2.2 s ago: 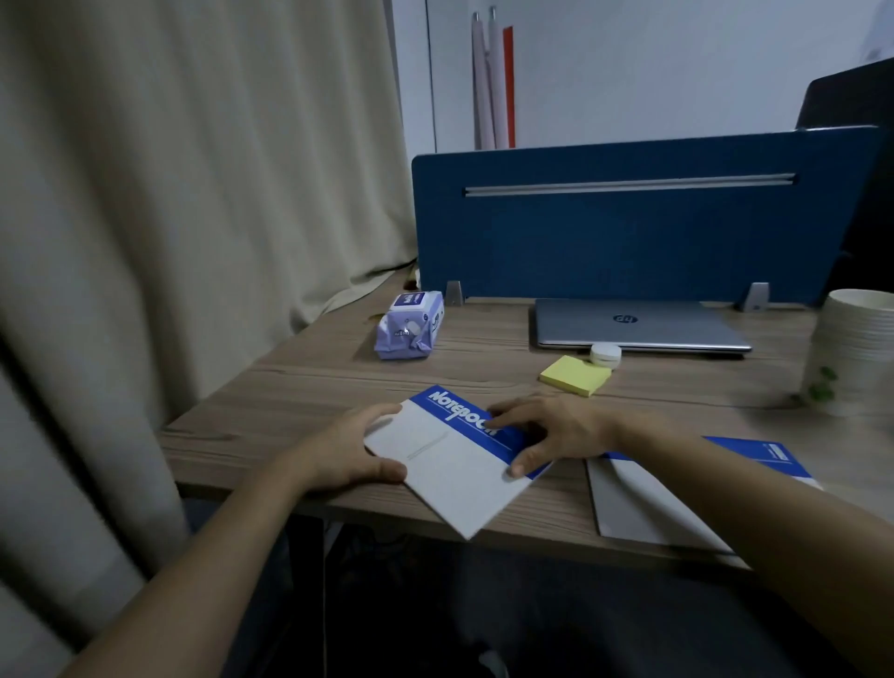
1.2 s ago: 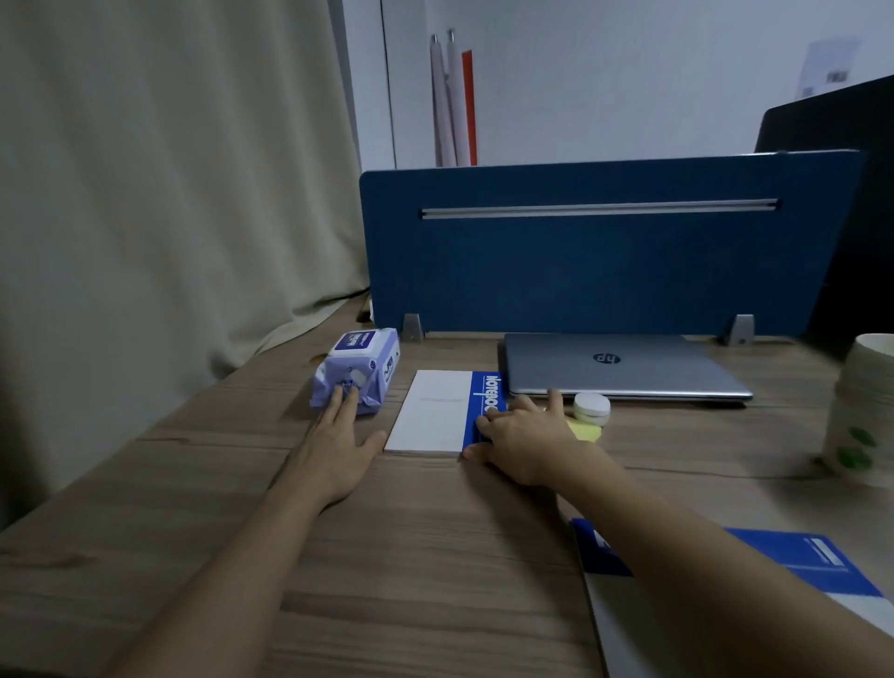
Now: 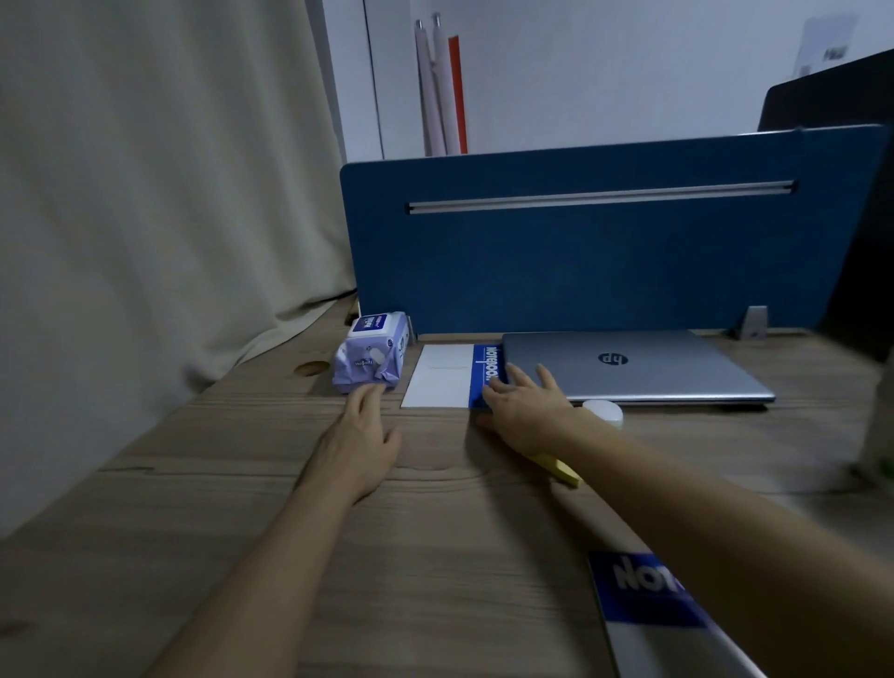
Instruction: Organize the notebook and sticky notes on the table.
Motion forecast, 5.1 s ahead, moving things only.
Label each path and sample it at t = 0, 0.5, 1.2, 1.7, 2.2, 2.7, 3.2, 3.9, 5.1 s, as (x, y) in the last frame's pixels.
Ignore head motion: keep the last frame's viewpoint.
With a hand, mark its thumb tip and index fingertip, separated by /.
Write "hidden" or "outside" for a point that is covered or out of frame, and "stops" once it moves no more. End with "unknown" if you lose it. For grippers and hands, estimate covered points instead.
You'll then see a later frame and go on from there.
blue and white notebook: (677, 636) (677, 636) (690, 582) (559, 611) (516, 579) (514, 496) (452, 472) (446, 402) (457, 376)
left hand: (395, 427)/(381, 386) (516, 530)/(505, 469) (743, 671)/(647, 538) (563, 659)/(522, 574) (453, 570)/(439, 509) (360, 483)/(357, 475) (386, 489)/(375, 448) (412, 408)/(413, 380) (418, 402)/(412, 386)
right hand: (480, 412)/(483, 388) (610, 502)/(595, 439) (862, 653)/(810, 566) (626, 600)/(585, 534) (575, 556)/(582, 540) (608, 455)/(611, 482) (544, 456)/(557, 476) (476, 457)/(486, 416) (477, 425)/(483, 409)

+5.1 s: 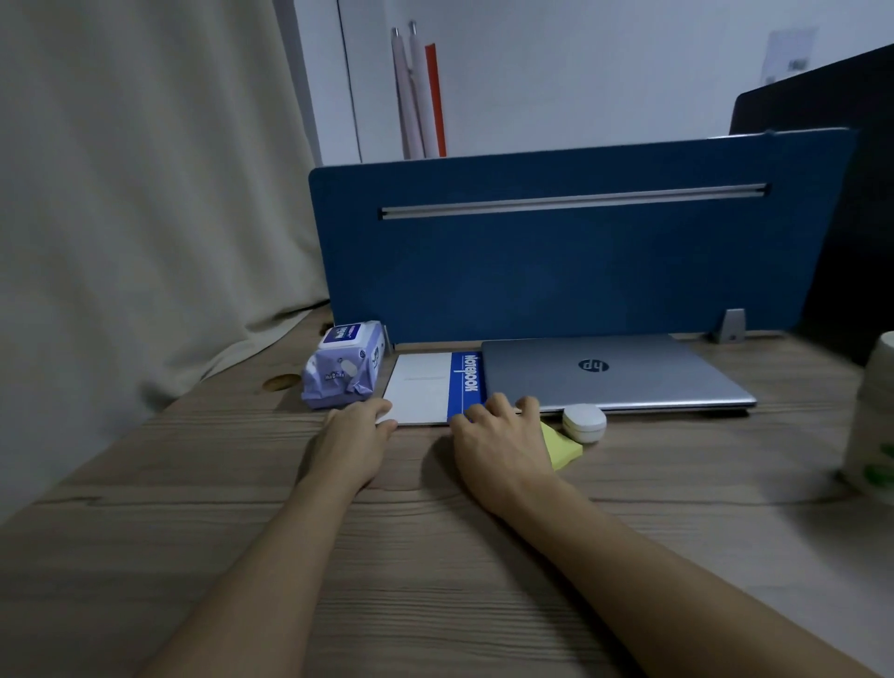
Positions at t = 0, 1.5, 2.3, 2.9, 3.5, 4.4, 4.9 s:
yellow sticky note pad: (557, 446) (461, 435) (446, 386) (446, 389) (450, 381) stops
small white round case: (584, 422) (584, 422) (584, 422) (584, 422) (554, 424) (513, 427) (471, 392)
left hand: (392, 417)/(386, 399) (433, 458)/(430, 420) (430, 402)/(426, 377) (430, 405)/(428, 379) (450, 450)/(447, 406) (435, 432)/(432, 402) (436, 415)/(433, 395)
right hand: (453, 439)/(460, 422) (478, 479)/(473, 403) (464, 407)/(460, 380) (468, 398)/(461, 390) (571, 438)/(571, 415) (509, 438)/(514, 411) (478, 407)/(475, 383)

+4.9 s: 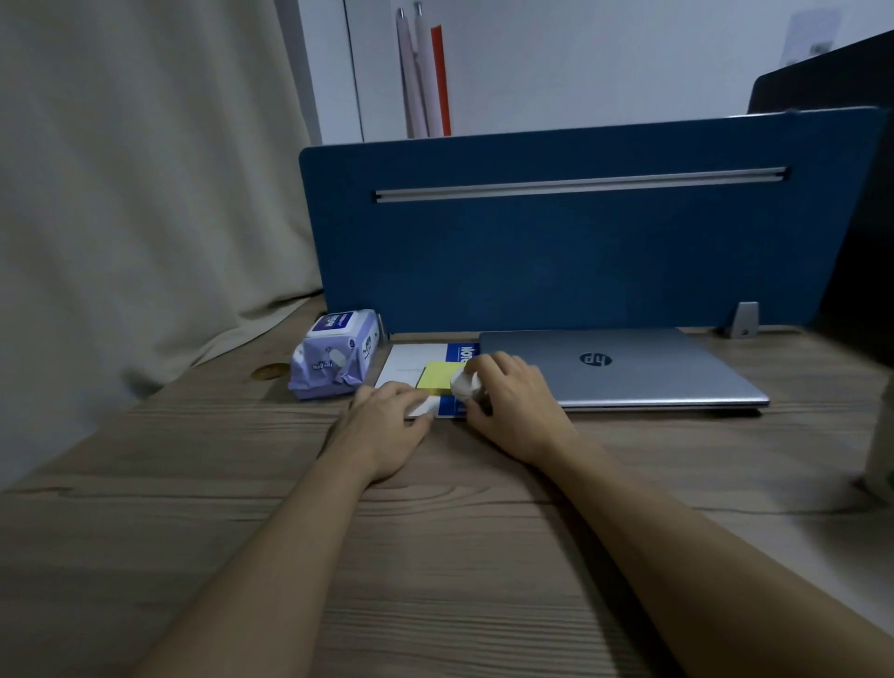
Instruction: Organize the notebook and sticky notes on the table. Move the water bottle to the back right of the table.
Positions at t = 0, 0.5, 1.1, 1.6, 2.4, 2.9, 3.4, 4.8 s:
stack of paper cups: outside outside outside outside outside (812, 333) (737, 301) (769, 306)
left hand: (428, 409)/(426, 388) (431, 415)/(420, 378) (436, 431)/(437, 385) (564, 530)/(552, 468) (690, 491)/(674, 433) (664, 404)/(652, 374) (668, 374)/(643, 379) (796, 570)/(776, 505)
right hand: (472, 401)/(470, 376) (469, 386)/(463, 367) (516, 417)/(515, 388) (693, 515)/(684, 472) (882, 494)/outside (785, 411)/(778, 377) (736, 373)/(717, 346) outside

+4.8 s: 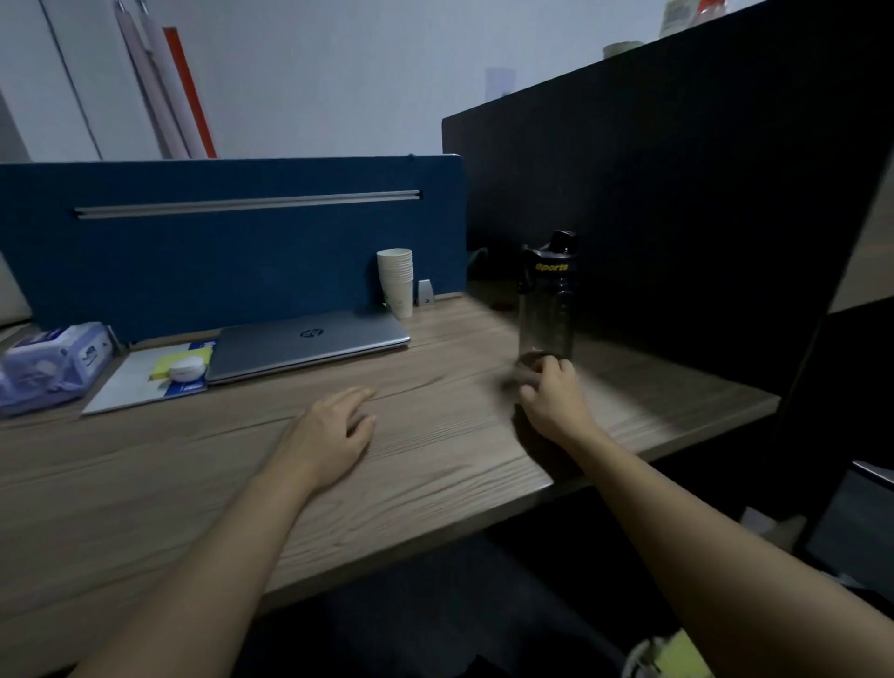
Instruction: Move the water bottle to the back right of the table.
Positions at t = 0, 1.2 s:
dark sports water bottle: (548, 303) (471, 288)
left hand: (371, 418)/(374, 390) (351, 354)/(350, 336)
right hand: (528, 387)/(535, 370) (465, 333)/(487, 315)

